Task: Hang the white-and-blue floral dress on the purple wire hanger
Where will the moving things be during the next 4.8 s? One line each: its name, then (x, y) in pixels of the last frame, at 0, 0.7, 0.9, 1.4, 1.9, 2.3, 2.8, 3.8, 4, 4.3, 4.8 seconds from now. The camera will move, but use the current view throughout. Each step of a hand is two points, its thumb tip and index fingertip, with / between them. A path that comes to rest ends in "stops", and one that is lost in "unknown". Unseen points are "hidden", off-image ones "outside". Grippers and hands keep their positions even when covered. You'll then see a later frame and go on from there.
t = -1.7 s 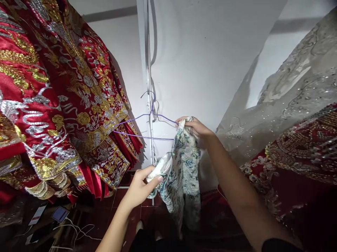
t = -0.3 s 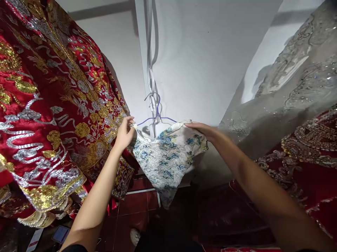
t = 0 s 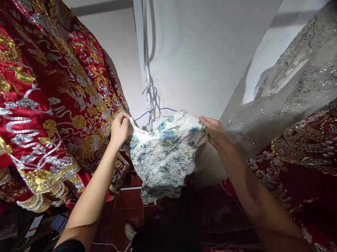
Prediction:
white-and-blue floral dress: (163, 155) (158, 205) (143, 191) (149, 152) (163, 158) (159, 152) (148, 158) (154, 150) stops
purple wire hanger: (157, 115) (143, 156) (142, 163) (141, 102) (146, 123) (144, 121) stops
left hand: (125, 119)/(130, 120) (149, 154)/(152, 147) (138, 156)/(144, 153) (141, 154)/(144, 142) (157, 159)/(158, 161) (162, 168)/(159, 163) (158, 161)/(156, 163) (157, 162)/(155, 170) (156, 160)/(155, 169) (156, 163)/(156, 170) (148, 121)/(150, 124)
right hand: (201, 117)/(197, 122) (184, 154)/(173, 149) (171, 149)/(171, 149) (182, 108)/(181, 117) (195, 125)/(193, 128) (162, 171)/(163, 170) (161, 174)/(165, 180) (156, 174)/(160, 180) (155, 174)/(159, 179) (156, 172)/(159, 178) (155, 166)/(157, 169)

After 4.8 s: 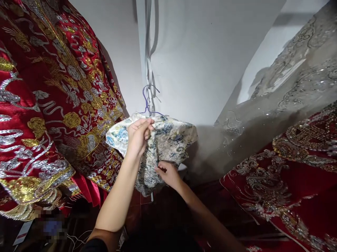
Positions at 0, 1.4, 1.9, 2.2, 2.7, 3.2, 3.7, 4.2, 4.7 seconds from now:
white-and-blue floral dress: (154, 148) (144, 165) (140, 171) (159, 192) (154, 180) (149, 154) (157, 154) (159, 153) (162, 166)
purple wire hanger: (150, 113) (150, 113) (150, 113) (150, 113) (150, 113) (150, 113) (154, 118) (152, 115) (130, 129)
left hand: (151, 120)/(153, 123) (113, 142)/(113, 140) (157, 178)/(156, 172) (146, 165)/(150, 165) (130, 191)/(125, 189) (120, 137)/(122, 133) (124, 129)/(126, 129) (125, 126)/(128, 125) (132, 121)/(131, 126)
right hand: (156, 166)/(158, 169) (171, 149)/(171, 149) (147, 153)/(149, 164) (150, 182)/(158, 177) (164, 145)/(158, 138) (180, 139)/(177, 141) (195, 128)/(193, 123) unknown

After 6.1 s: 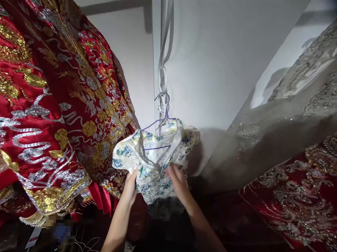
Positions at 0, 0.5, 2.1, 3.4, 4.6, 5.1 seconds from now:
white-and-blue floral dress: (157, 167) (154, 167) (158, 161) (169, 194) (179, 170) (188, 168)
purple wire hanger: (161, 130) (161, 130) (161, 130) (161, 130) (181, 128) (177, 126)
left hand: (138, 168)/(139, 163) (148, 186)/(143, 183) (118, 149)/(121, 156) (139, 181)/(134, 182) (148, 133)/(152, 129) (141, 133)/(139, 138)
right hand: (173, 167)/(171, 173) (167, 179)/(168, 190) (164, 167)/(165, 177) (177, 143)/(177, 144) (219, 143)/(228, 125) unknown

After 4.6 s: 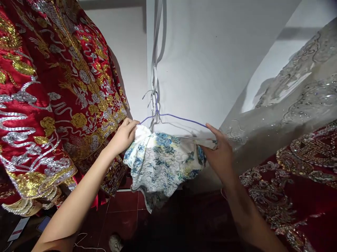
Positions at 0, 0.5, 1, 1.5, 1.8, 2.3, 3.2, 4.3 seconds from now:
white-and-blue floral dress: (162, 165) (172, 164) (153, 159) (168, 164) (144, 205) (151, 180) (162, 161) (155, 159)
purple wire hanger: (166, 125) (164, 123) (154, 121) (165, 125) (142, 164) (133, 145) (151, 121) (151, 121)
left hand: (136, 128)/(142, 125) (130, 128)/(129, 133) (123, 125)/(123, 129) (149, 127)/(155, 127) (153, 165)/(152, 169) (132, 134)/(129, 134) (156, 169)/(158, 174) (156, 127)/(143, 127)

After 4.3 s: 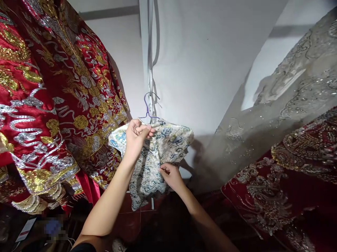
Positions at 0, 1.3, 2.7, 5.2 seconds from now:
white-and-blue floral dress: (153, 157) (160, 172) (158, 180) (153, 176)
purple wire hanger: (149, 118) (149, 118) (149, 118) (123, 134)
left hand: (152, 126)/(140, 127) (127, 139)/(131, 139) (144, 183)/(134, 185) (121, 126)/(123, 131)

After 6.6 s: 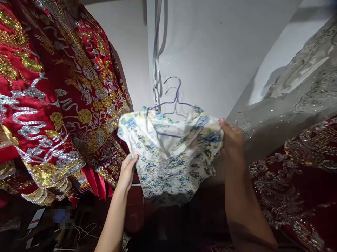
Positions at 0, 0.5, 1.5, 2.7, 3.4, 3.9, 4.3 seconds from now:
white-and-blue floral dress: (168, 160) (157, 155) (148, 162) (157, 150) (152, 152) (151, 145) (161, 153)
purple wire hanger: (174, 113) (154, 121) (158, 116) stops
left hand: (138, 156)/(139, 151) (129, 158)/(131, 154) (133, 170)/(133, 166) (164, 170)/(165, 174) (155, 129)/(156, 130) (108, 137)/(111, 140) (143, 159)/(144, 160)
right hand: (220, 120)/(217, 126) (206, 133)/(204, 135) (161, 166)/(164, 172) (170, 140)/(169, 147) (160, 127)/(158, 135) (157, 150)/(158, 159) (171, 162)/(172, 171)

